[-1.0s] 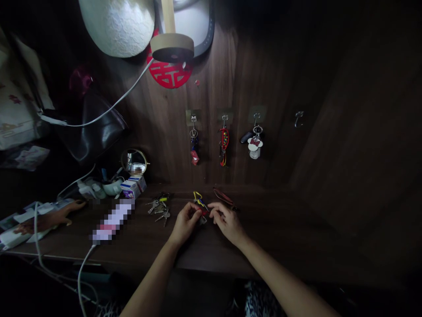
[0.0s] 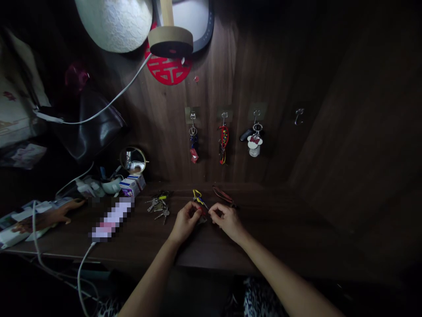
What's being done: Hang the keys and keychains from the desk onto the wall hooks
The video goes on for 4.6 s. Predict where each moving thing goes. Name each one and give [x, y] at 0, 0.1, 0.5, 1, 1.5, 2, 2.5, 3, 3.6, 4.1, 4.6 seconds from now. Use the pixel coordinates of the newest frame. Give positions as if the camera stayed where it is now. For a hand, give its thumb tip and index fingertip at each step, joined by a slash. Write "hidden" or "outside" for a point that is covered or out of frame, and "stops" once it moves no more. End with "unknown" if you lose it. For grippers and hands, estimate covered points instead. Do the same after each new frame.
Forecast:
silver key with red keyring: [204, 216] [204, 216] [203, 215] [203, 214] [203, 215] [203, 214] [204, 214] [205, 214] [203, 216] [203, 222] [206, 224]
left hand: [202, 209]/[200, 211] [202, 209]/[201, 212] [202, 209]/[200, 211] [201, 208]/[199, 210] [201, 207]/[199, 210] [202, 208]/[200, 210] [203, 209]/[202, 211] [202, 209]/[202, 211] [202, 209]/[202, 211] [207, 214]/[205, 214] [207, 216]/[205, 219]

